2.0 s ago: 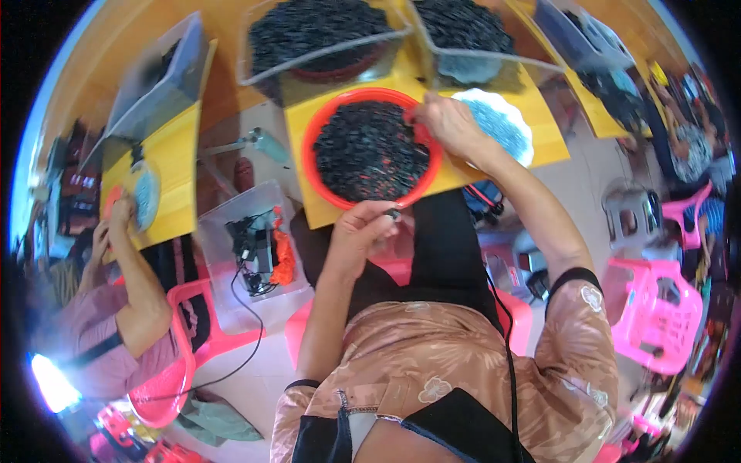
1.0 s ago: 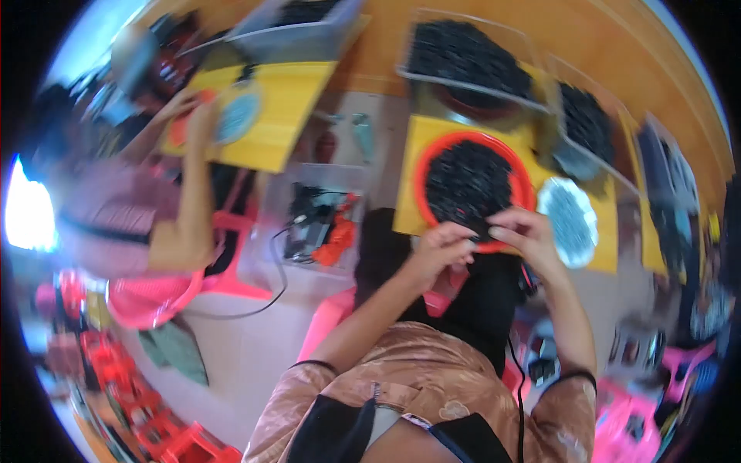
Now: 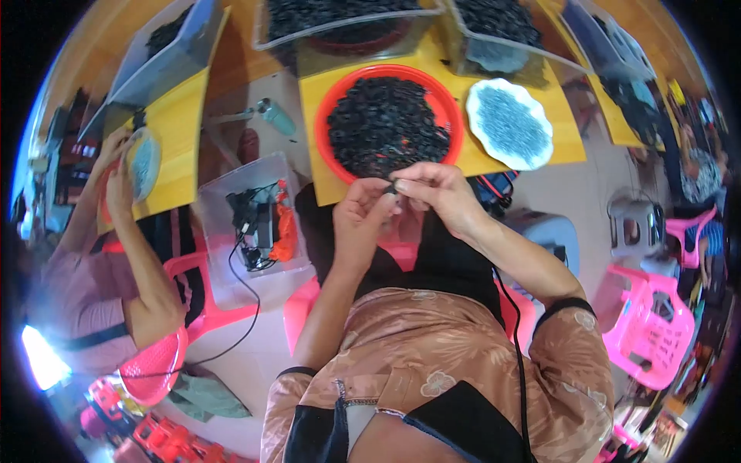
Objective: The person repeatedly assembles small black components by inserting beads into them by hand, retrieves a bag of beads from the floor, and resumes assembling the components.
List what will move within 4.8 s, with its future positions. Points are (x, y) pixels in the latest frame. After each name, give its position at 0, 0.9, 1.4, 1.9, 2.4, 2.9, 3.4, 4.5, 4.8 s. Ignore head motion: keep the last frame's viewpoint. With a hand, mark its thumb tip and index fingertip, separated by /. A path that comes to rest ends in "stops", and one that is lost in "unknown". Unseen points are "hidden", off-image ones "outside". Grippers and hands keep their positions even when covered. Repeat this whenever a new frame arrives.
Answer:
small black plastic component: (391, 188) (396, 216) (400, 217) (406, 222) hidden hidden hidden hidden hidden
small black plastic component: hidden hidden hidden hidden hidden (425, 137) (396, 186) stops
left hand: (391, 196)/(389, 185) (390, 220)/(391, 214) (394, 223)/(394, 215) (407, 231)/(406, 216) (400, 218)/(400, 205) (393, 196)/(394, 186) (388, 187)/(392, 178) (388, 188)/(392, 178) (388, 193)/(387, 184)
right hand: (403, 185)/(395, 178) (406, 213)/(407, 212) (411, 217)/(408, 217) (419, 224)/(419, 224) (436, 120)/(437, 113) (426, 143)/(429, 129) (450, 131)/(451, 123) (428, 179)/(430, 175) (417, 196)/(423, 193)

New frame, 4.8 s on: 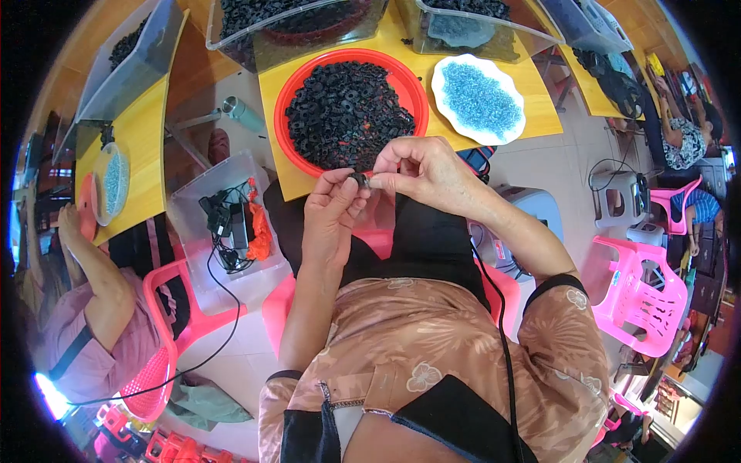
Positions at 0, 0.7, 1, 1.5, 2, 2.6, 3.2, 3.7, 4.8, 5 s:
small black plastic component: (359, 178) (365, 172) (368, 162) (366, 156) (353, 155) (368, 161) (370, 183) (351, 178) (347, 167) (353, 162)
left hand: (349, 181)/(348, 171) (365, 177)/(365, 169) (363, 166)/(364, 160) (354, 151)/(359, 150) (344, 150)/(348, 146) (360, 161)/(361, 153) (361, 183)/(367, 175) (341, 179)/(346, 169) (337, 171)/(341, 159) (345, 167)/(347, 154)
right hand: (379, 182)/(386, 178) (380, 170)/(384, 168) (381, 160)/(382, 163) (385, 157)/(383, 148) (387, 156)/(388, 149) (382, 161)/(384, 157) (379, 131)/(381, 128) (368, 112)/(368, 104) (374, 122)/(374, 116) (375, 137)/(375, 141)

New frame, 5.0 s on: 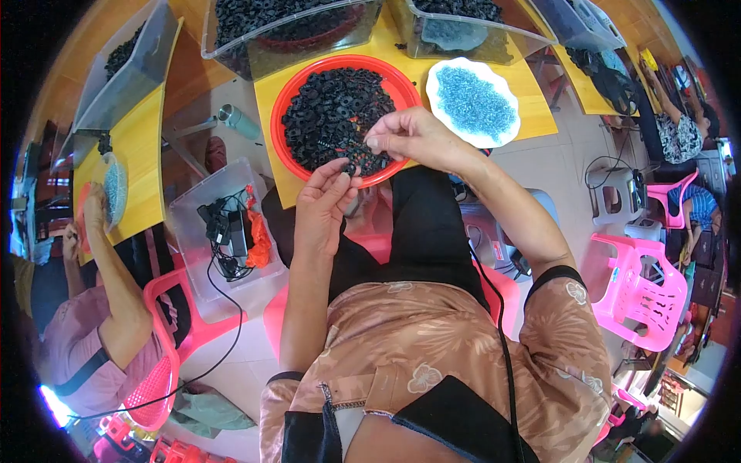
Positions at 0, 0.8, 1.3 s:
small black plastic component: (350, 169) (361, 173) (365, 183)
left hand: (342, 175)/(344, 161) (357, 180)/(356, 167) (365, 186)/(362, 179)
right hand: (372, 144)/(371, 147) (376, 171)/(371, 172) (382, 183)/(378, 183)

